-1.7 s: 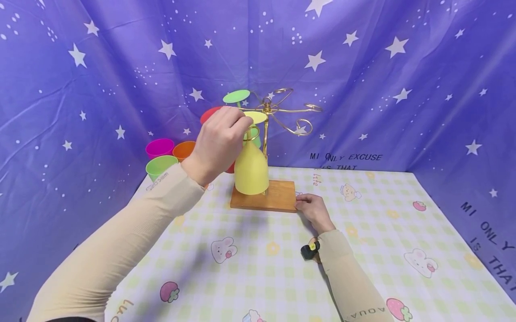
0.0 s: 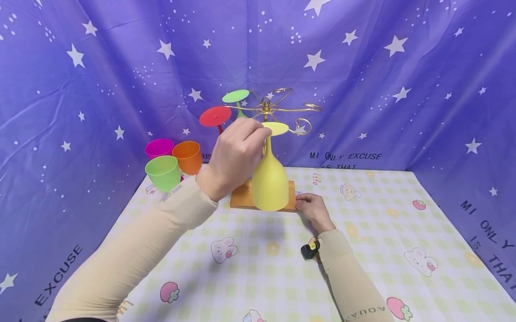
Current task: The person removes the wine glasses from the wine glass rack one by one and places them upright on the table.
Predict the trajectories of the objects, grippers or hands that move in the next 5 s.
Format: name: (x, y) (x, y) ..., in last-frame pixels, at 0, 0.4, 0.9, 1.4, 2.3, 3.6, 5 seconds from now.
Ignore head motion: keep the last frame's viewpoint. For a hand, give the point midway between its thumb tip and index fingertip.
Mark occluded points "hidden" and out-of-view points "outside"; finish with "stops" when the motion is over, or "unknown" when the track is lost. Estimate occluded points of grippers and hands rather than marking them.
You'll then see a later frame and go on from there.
yellow plastic wine glass: (270, 176) (269, 185) (269, 194) (263, 199) (260, 205) (277, 195) (311, 187)
left hand: (270, 134) (273, 143) (270, 157) (254, 164) (239, 175) (244, 189) (239, 195)
right hand: (303, 201) (303, 201) (302, 201) (302, 199) (302, 192) (307, 194) (338, 184)

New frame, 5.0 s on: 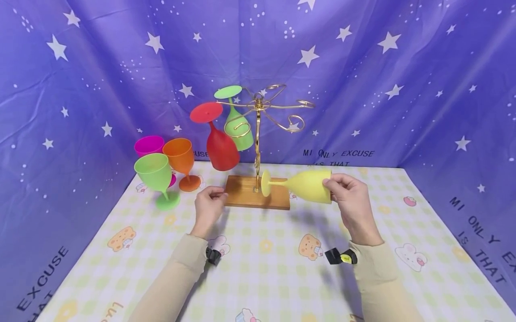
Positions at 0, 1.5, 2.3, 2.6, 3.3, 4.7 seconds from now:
yellow plastic wine glass: (305, 185) (321, 159) (320, 158) (317, 160) (314, 160) (319, 158)
right hand: (332, 182) (335, 154) (330, 156) (329, 157) (324, 155) (310, 174)

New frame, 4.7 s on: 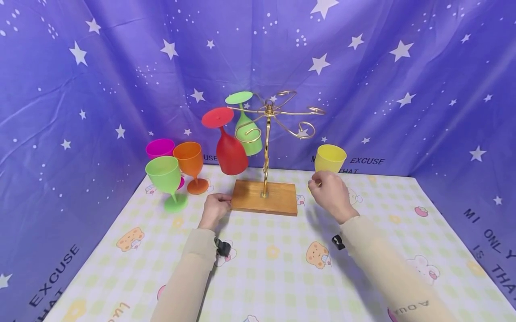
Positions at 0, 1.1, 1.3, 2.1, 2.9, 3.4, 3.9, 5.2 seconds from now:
left hand: (237, 203) (237, 203) (237, 203) (238, 203) (230, 194) (220, 180) (210, 150) (218, 121)
right hand: (319, 180) (308, 200) (306, 201) stops

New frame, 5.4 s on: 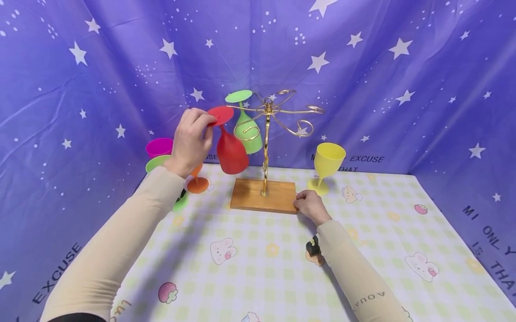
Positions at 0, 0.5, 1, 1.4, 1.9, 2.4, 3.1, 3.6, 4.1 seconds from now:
red plastic wine glass: (231, 148) (231, 151) (226, 148) (225, 146) (227, 143) (233, 145) (238, 153) (235, 161) (235, 168)
left hand: (218, 120) (217, 119) (215, 115) (218, 109) (223, 104) (227, 105) (232, 110) (225, 121) (218, 132)

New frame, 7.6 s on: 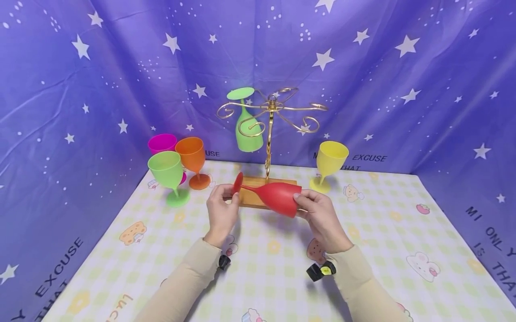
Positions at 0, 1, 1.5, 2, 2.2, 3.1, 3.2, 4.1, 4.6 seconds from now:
red plastic wine glass: (274, 196) (294, 195) (306, 196) (319, 194) (324, 192) (349, 181) (352, 181) (358, 167) (356, 166)
right hand: (301, 198) (320, 194) (331, 196) (342, 192) (347, 192) (368, 174) (370, 171) (369, 163) (366, 164)

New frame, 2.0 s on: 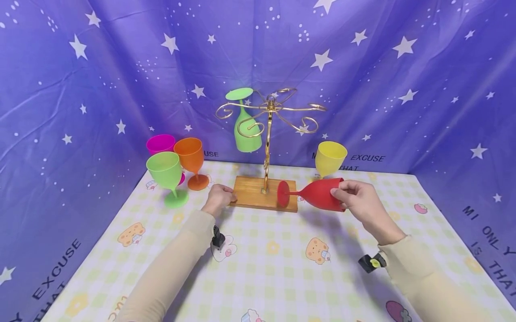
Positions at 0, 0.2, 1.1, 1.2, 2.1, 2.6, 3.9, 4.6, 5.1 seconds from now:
red plastic wine glass: (318, 194) (323, 192) (347, 181) (351, 181) (357, 167) (354, 167) stops
right hand: (341, 192) (345, 192) (366, 174) (369, 171) (367, 164) (365, 164) (365, 162) (366, 157) (358, 159)

